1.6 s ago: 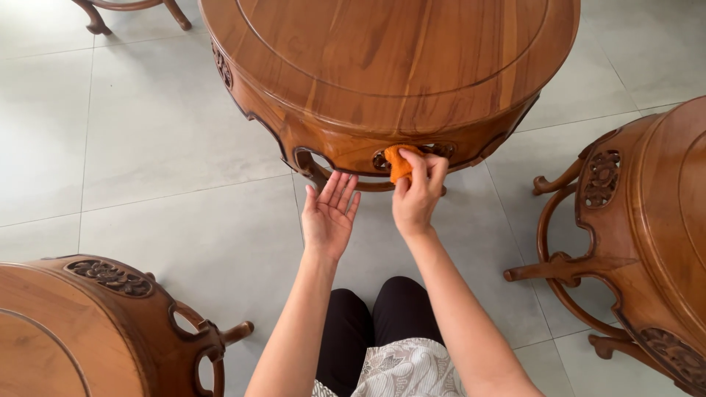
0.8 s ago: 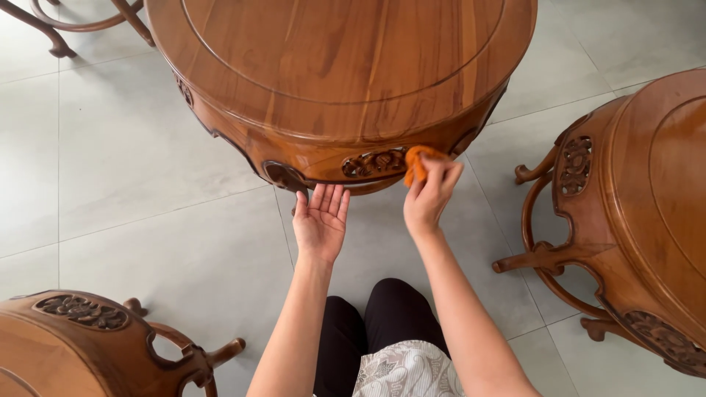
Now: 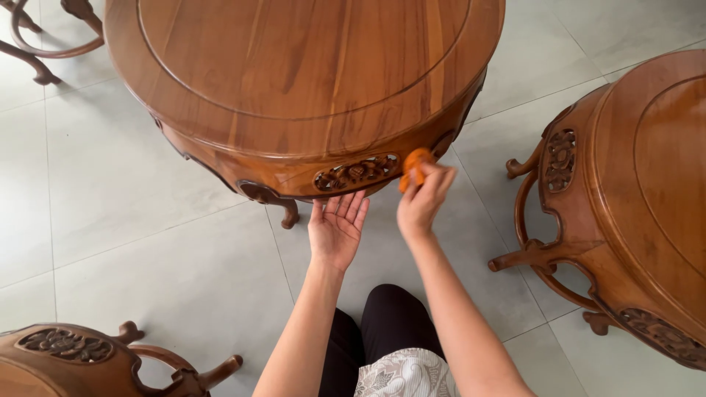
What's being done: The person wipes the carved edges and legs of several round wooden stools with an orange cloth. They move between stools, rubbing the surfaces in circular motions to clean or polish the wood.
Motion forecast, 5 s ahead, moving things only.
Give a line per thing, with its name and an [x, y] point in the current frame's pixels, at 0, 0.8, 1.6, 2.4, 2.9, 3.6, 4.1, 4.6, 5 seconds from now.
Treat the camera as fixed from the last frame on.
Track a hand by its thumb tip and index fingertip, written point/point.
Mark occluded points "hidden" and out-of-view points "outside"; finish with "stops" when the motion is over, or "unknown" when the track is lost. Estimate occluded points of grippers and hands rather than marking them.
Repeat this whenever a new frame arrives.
orange cloth: [415, 168] [456, 145] [484, 126] [456, 183] [449, 181] [446, 182] [454, 176] [457, 181] [455, 184]
left hand: [314, 197]/[347, 182] [346, 194]/[378, 185] [352, 204]/[384, 195] [372, 194]/[402, 187] [377, 195]/[403, 188] [410, 176]/[429, 169] [470, 210]/[471, 183] [469, 211]/[489, 188] [461, 218]/[471, 205]
right hand: [415, 169]/[422, 168] [459, 146]/[464, 138] [486, 124]/[496, 106] [461, 179]/[465, 176] [459, 173]/[459, 173] [451, 179]/[454, 175] [456, 178]/[458, 170] [460, 178]/[457, 173] [451, 183]/[453, 179]

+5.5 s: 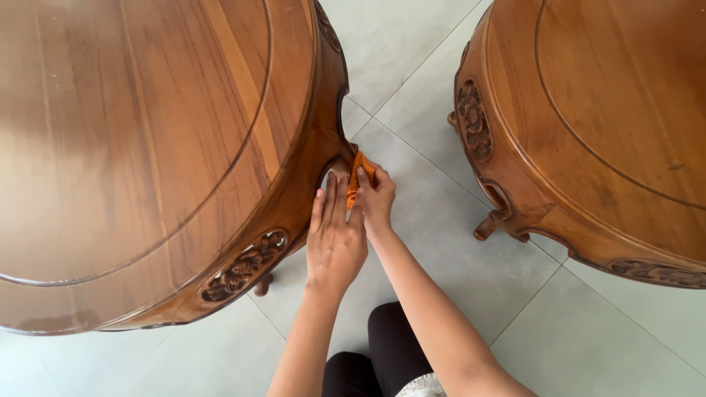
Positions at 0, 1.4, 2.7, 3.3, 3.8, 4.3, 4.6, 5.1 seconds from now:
orange cloth: [360, 173] [348, 175] [337, 176] [345, 170] [366, 191] [368, 181] [346, 226] [326, 258]
left hand: [353, 221]/[356, 191] [356, 226]/[341, 193] [353, 217]/[339, 182] [356, 216]/[341, 181] [375, 249]/[356, 218] [357, 298]/[336, 267] [346, 307]/[325, 280] [300, 315]/[294, 295]
right hand: [361, 168]/[359, 159] [344, 179]/[345, 170] [328, 173]/[335, 169] [344, 167]/[342, 164] [369, 177]/[372, 171] [370, 171]/[373, 166] [353, 229]/[338, 224] [340, 264]/[320, 263]

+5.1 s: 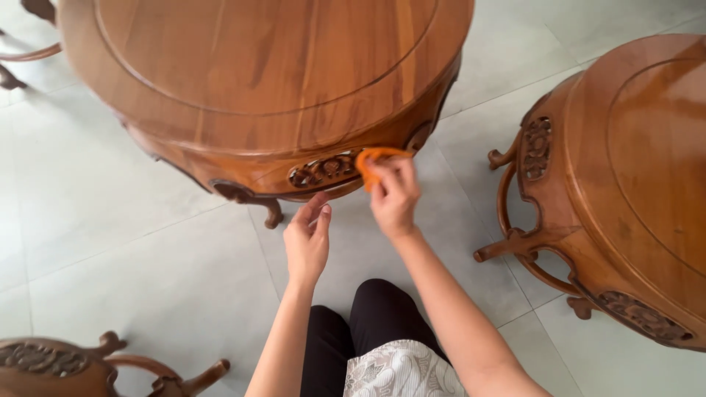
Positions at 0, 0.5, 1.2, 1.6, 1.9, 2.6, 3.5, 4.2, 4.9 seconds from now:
orange cloth: [375, 163] [330, 162] [293, 186] [247, 177] [230, 170] [248, 166] [361, 158] [363, 162] [399, 120]
left hand: [326, 205]/[322, 193] [292, 219]/[266, 185] [275, 230]/[252, 200] [247, 230]/[224, 200] [237, 227]/[214, 201] [232, 231]/[213, 205] [279, 224]/[244, 193] [286, 225]/[247, 195] [294, 232]/[250, 203]
right hand: [380, 176]/[371, 162] [330, 169]/[322, 162] [272, 217]/[256, 204] [226, 206]/[205, 189] [217, 204]/[185, 179] [245, 194]/[215, 178] [357, 178]/[343, 156] [365, 184]/[349, 159] [402, 128]/[420, 100]

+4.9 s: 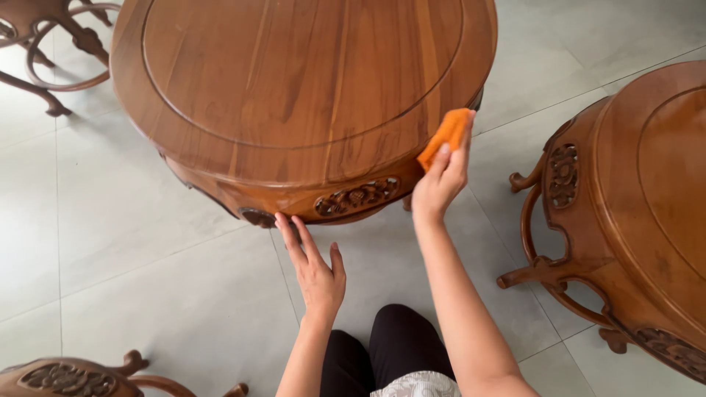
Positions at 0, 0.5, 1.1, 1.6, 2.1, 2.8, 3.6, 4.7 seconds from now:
orange cloth: [445, 138] [443, 143] [448, 158] [454, 145] [443, 152] [362, 183] [360, 265] [545, 304]
left hand: [332, 244]/[293, 215] [332, 243]/[289, 215] [330, 242]/[285, 219] [330, 243]/[287, 218] [330, 250]/[289, 222] [322, 258]/[287, 224] [333, 316]/[305, 272] outside/[384, 318]
right hand: [446, 146]/[468, 119] [441, 150]/[468, 121] [448, 172]/[461, 142] [456, 156]/[471, 124] [443, 164]/[456, 134] [372, 198]/[349, 184] [366, 282]/[349, 272] [548, 318]/[564, 261]

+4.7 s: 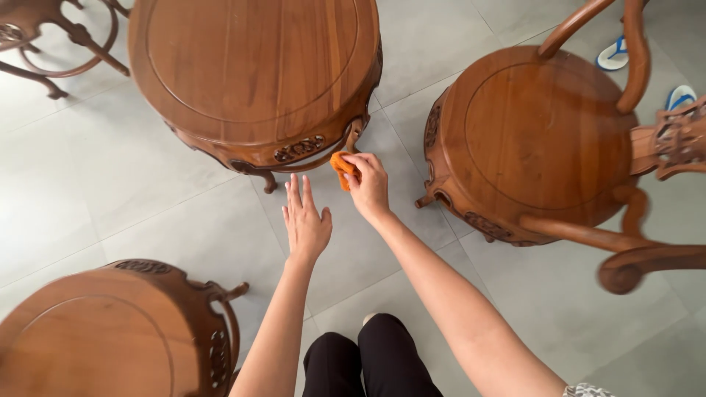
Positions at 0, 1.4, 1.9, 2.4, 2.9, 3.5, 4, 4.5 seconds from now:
orange cloth: [343, 169] outside outside outside outside outside outside outside
left hand: [325, 211]/[303, 177] [308, 4]/outside outside outside outside outside outside outside
right hand: [347, 173]/[344, 156] outside outside outside outside outside outside outside

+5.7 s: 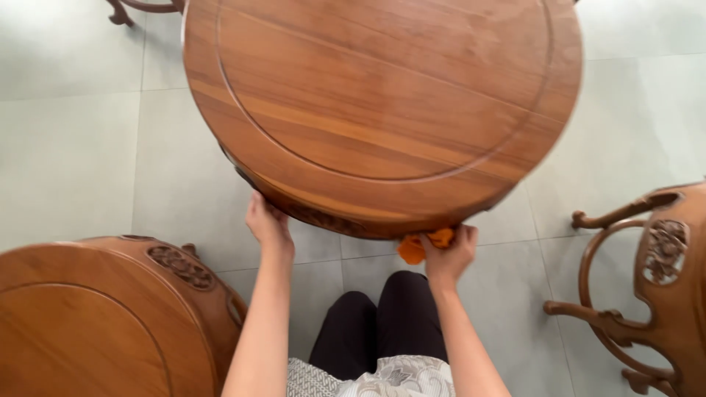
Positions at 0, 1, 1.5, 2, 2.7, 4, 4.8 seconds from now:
orange cloth: [421, 244] [465, 238] [362, 222] [327, 219] [309, 204] [342, 212] [376, 220]
round carved wooden stool table: [382, 99] [381, 130] [386, 127] stops
left hand: [252, 193]/[264, 184] [300, 230]/[305, 218] [312, 197]/[316, 183] [315, 201]/[319, 188] [287, 206]/[312, 192] [298, 212]/[317, 200] [319, 211]/[333, 202]
right hand: [421, 231]/[447, 222] [461, 230]/[492, 206] [372, 227]/[367, 213] [330, 225]/[319, 218] [322, 218]/[311, 204] [356, 221]/[348, 207] [387, 233]/[379, 222]

